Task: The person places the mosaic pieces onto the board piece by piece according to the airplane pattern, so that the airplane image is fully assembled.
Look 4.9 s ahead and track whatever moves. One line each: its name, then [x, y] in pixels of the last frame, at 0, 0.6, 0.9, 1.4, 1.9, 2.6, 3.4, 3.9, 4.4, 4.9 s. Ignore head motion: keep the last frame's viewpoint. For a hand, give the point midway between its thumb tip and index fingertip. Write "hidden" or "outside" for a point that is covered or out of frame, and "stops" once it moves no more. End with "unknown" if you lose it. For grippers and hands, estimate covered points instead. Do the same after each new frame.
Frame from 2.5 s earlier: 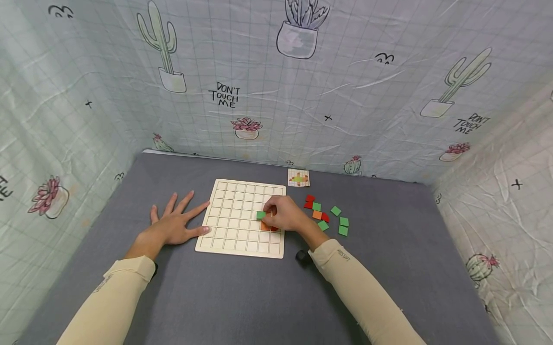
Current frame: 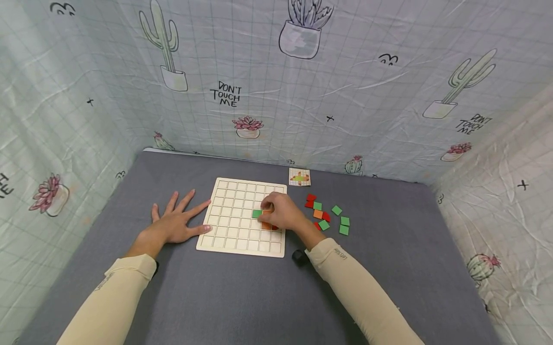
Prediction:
green square mosaic tile: [337, 210] [337, 210] [337, 210] [337, 210] [337, 210] [337, 210] [328, 207] [321, 206] [313, 208] [305, 211]
right hand: [257, 214] [293, 200] [315, 200] [337, 205] [335, 210] [335, 213] [326, 210] [319, 211] [312, 213] [304, 215]

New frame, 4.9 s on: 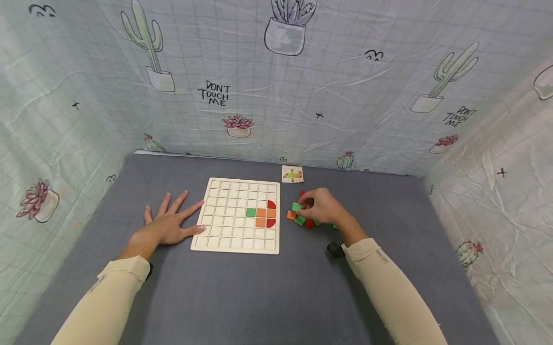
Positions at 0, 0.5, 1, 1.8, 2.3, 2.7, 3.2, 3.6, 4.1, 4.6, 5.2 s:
green square mosaic tile: [296, 207] [289, 209] [282, 209] [274, 213] [265, 217] [259, 218] [249, 219] stops
right hand: [296, 211] [288, 213] [281, 214] [272, 218] [264, 221] [257, 223] [249, 222] stops

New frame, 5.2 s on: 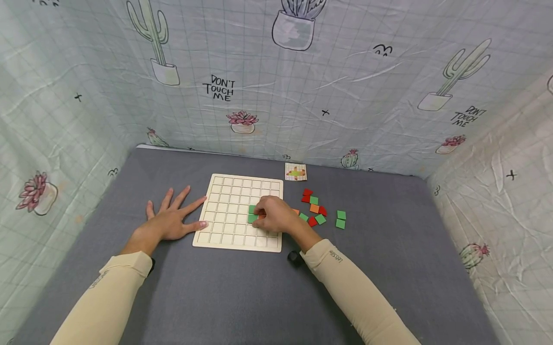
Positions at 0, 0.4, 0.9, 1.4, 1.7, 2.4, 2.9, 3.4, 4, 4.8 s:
green square mosaic tile: [341, 215] [341, 215] [341, 215] [341, 215] [341, 215] [341, 214] [340, 213] [336, 209] [320, 204] [301, 203]
right hand: [251, 222] [250, 221] [267, 209] [305, 199] [324, 200] [342, 216] [340, 216] [336, 213] [319, 208] [300, 206]

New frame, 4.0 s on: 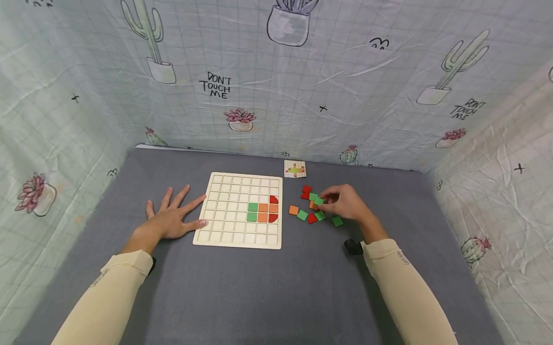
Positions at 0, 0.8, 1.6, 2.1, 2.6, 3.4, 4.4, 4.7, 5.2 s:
green square mosaic tile: [319, 201] [300, 200] [281, 204] [268, 205] [257, 207] [242, 206] stops
right hand: [318, 204] [300, 203] [280, 207] [267, 208] [255, 209] [240, 208] [239, 209] [248, 204] [295, 205]

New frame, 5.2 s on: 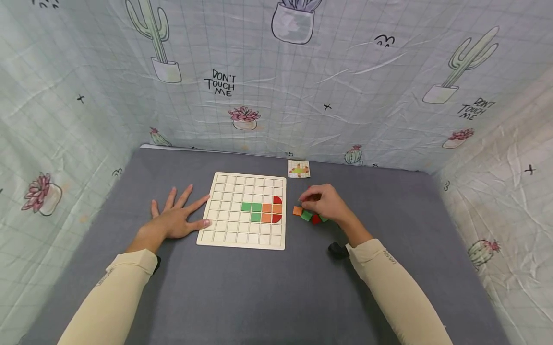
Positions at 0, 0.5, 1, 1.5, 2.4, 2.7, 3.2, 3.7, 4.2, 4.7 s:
green square mosaic tile: [342, 221] [342, 221] [342, 222] [342, 223] [325, 222] [318, 222] [304, 221] [292, 219] [281, 217] [270, 214]
right hand: [300, 204] [345, 220] [342, 225] [342, 227] [325, 226] [318, 226] [304, 225] [291, 223] [281, 220] [269, 218]

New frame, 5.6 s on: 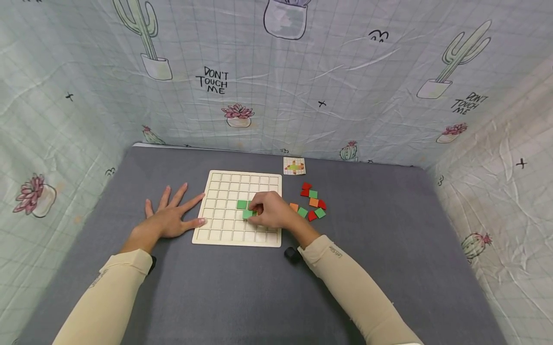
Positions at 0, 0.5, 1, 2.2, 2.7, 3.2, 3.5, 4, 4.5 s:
right hand: [246, 218] [241, 217] [239, 217] [238, 217] [262, 196] [297, 200] [304, 212] stops

